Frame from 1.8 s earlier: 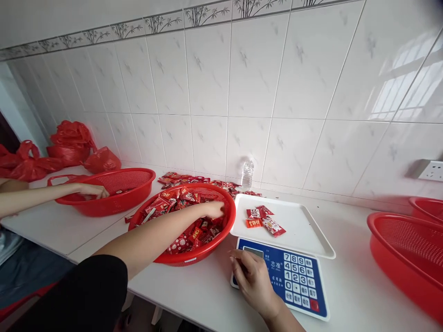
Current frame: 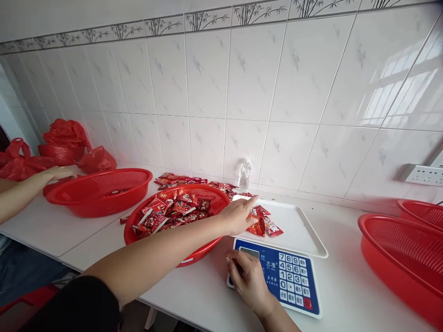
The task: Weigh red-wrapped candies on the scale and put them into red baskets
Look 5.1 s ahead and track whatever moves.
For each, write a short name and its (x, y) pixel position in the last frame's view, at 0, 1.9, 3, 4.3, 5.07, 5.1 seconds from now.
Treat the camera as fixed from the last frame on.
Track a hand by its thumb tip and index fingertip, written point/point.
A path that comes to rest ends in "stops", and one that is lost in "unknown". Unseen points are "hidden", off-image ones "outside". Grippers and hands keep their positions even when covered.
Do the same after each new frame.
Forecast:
handful of red-wrapped candies: (257, 226) hidden (257, 211) hidden hidden hidden
small pile of red-wrapped candies: (267, 220) (267, 220) (267, 220) (267, 220) (247, 208) (247, 208)
left hand: (258, 219)/(259, 198) (267, 278)/(274, 271) (269, 305)/(280, 286) (269, 298)/(279, 282) (268, 305)/(280, 285) (268, 305)/(280, 285)
right hand: (231, 261)/(225, 260) (213, 206)/(210, 201) (257, 218)/(257, 207) (336, 213)/(341, 205) (243, 210)/(247, 207) (243, 210)/(248, 208)

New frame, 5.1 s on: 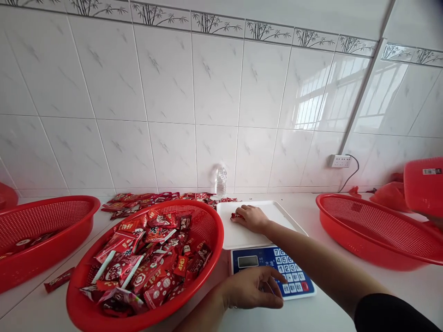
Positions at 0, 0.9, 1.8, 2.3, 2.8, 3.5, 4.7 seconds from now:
small pile of red-wrapped candies: (237, 217) (354, 203) hidden hidden hidden hidden hidden
left hand: (288, 315)/(289, 286) (283, 330)/(294, 299) unknown
right hand: (233, 220)/(236, 216) (346, 202)/(352, 209) (254, 263)/(246, 257) (261, 264)/(254, 258) (265, 259)/(258, 254) (261, 262)/(253, 259) (259, 260)/(251, 258)

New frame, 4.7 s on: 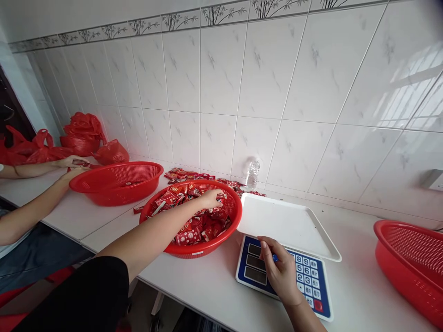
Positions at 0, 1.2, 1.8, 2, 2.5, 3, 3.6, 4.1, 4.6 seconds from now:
handful of red-wrapped candies: (219, 198) (272, 214) stops
handful of red-wrapped candies: hidden hidden hidden hidden (225, 194) (253, 209) (273, 220) stops
left hand: (222, 206)/(225, 196) (240, 195)/(241, 194) (224, 230)/(227, 219) (228, 222)/(227, 214) (228, 202)/(228, 198) (256, 205)/(253, 194) (269, 216)/(261, 199) unknown
right hand: (264, 246)/(258, 241) (263, 243)/(256, 240) (261, 244)/(255, 240) (261, 243)/(254, 241) (260, 243)/(253, 241) (260, 241)/(253, 240) (258, 240)/(251, 238) (259, 242)/(252, 241) (257, 239)/(249, 238)

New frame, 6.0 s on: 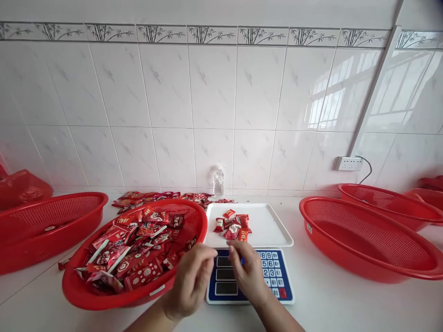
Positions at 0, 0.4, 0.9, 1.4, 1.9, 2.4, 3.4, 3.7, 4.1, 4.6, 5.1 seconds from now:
handful of red-wrapped candies: (235, 219) (235, 219) (235, 219) (235, 219) (235, 219) (207, 225) (216, 217) (229, 204) (307, 198) (361, 250) (361, 250)
handful of red-wrapped candies: (235, 232) (232, 231) (241, 214) (321, 211) hidden hidden hidden hidden hidden hidden hidden
left hand: (213, 248)/(220, 240) (206, 267)/(214, 265) (209, 269)/(218, 273) (212, 271)/(220, 276) (213, 272)/(219, 281) (215, 274)/(220, 284) (216, 275)/(221, 285) (215, 273)/(220, 284) (216, 273)/(219, 285) (216, 274)/(219, 286) (217, 279)/(220, 291)
right hand: (231, 253)/(224, 250) (225, 237)/(230, 217) (239, 214)/(242, 212) (317, 202)/(320, 211) (247, 209)/(251, 203) (218, 224)/(222, 215) (223, 215)/(228, 209) (235, 206)/(238, 204) (308, 200)/(311, 197) (269, 207)/(272, 197) (224, 220)/(225, 216)

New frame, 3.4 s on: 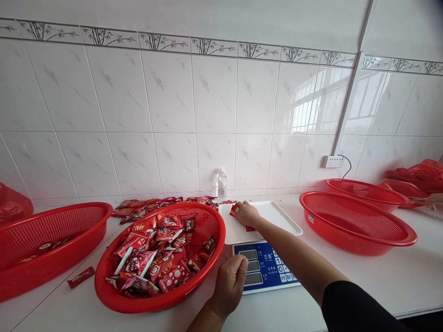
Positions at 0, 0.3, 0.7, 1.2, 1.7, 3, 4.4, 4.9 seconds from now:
handful of red-wrapped candies: (237, 211) (248, 198) (312, 188) (358, 225) (358, 225) (358, 225) hidden hidden
pair of small red-orange candies: hidden (244, 209) (244, 209) (244, 209) (238, 213) (272, 219) hidden hidden
left hand: (246, 262)/(250, 272) (246, 261)/(249, 271) (246, 260)/(249, 272) (246, 261)/(249, 272) (247, 265)/(251, 277) (246, 258)/(249, 270) (214, 264)/(220, 250) (212, 268)/(218, 252)
right hand: (235, 212)/(237, 207) (246, 202)/(248, 201) (309, 192)/(310, 190) (276, 201)/(277, 192) (237, 217)/(237, 214) (271, 223)/(268, 218) (244, 282)/(236, 284) unknown

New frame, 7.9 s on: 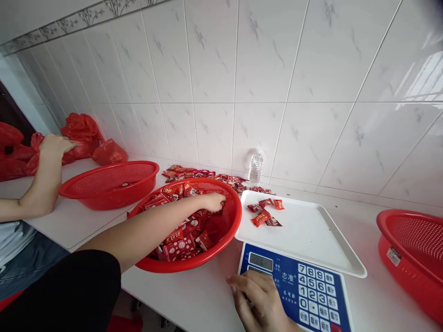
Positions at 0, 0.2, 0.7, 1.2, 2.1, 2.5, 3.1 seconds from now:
handful of dark red candies: hidden hidden hidden (217, 204) (238, 187) (264, 229) (264, 229)
left hand: (219, 210)/(223, 211) (216, 209)/(217, 207) (223, 213)/(228, 212) (218, 225)/(221, 210) (246, 180)/(243, 181) (278, 206)/(273, 198) (290, 203)/(276, 208)

